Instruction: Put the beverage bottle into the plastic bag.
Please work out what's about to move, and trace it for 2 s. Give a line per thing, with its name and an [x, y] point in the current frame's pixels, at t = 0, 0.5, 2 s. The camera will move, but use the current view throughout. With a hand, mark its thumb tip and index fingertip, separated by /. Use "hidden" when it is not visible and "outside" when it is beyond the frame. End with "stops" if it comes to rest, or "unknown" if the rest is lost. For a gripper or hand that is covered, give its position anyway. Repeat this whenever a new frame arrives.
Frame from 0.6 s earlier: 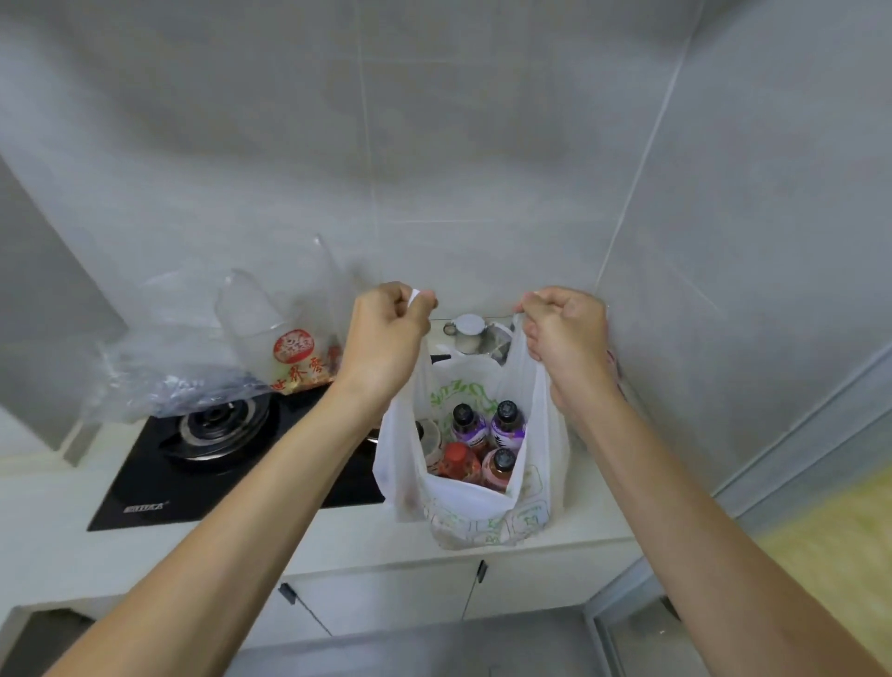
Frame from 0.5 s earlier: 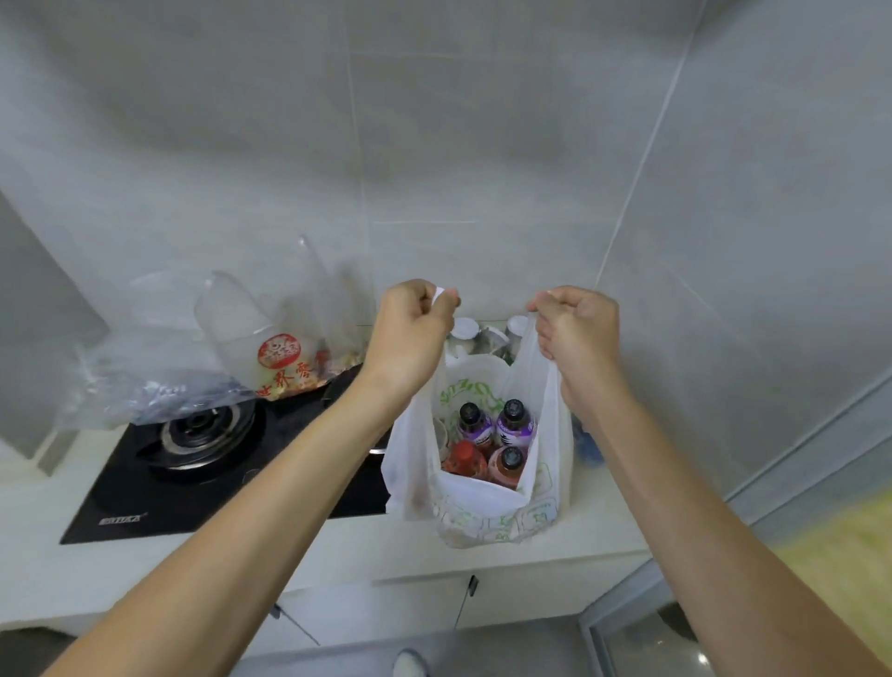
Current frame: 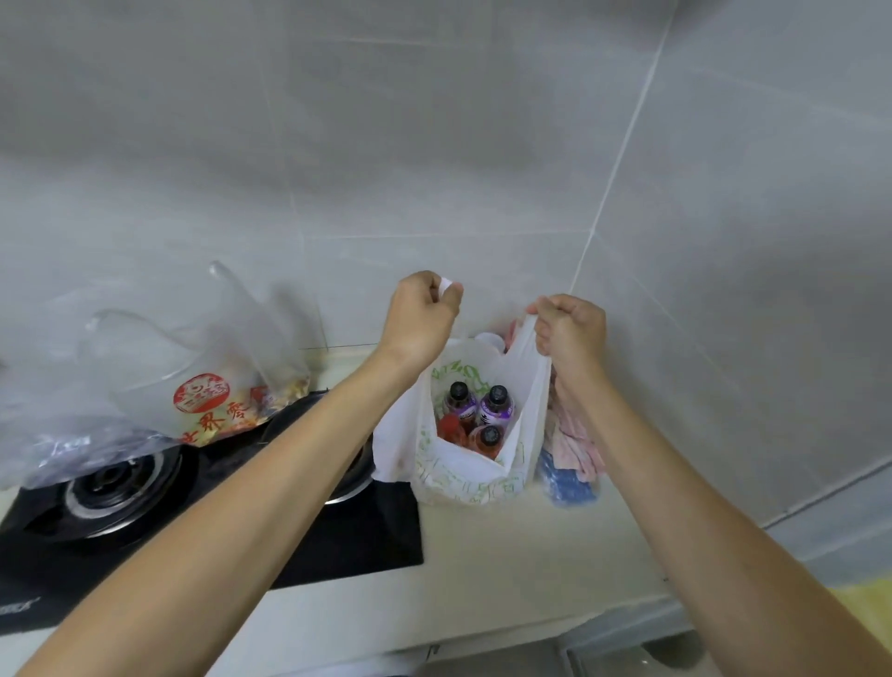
white plastic bag of drink bottles: [471, 422] [470, 389] [458, 451]
left hand: [454, 285]/[445, 307] [434, 263]/[439, 278] [411, 392]/[407, 409]
right hand: [538, 308]/[529, 316] [516, 281]/[518, 297] [470, 390]/[482, 393]

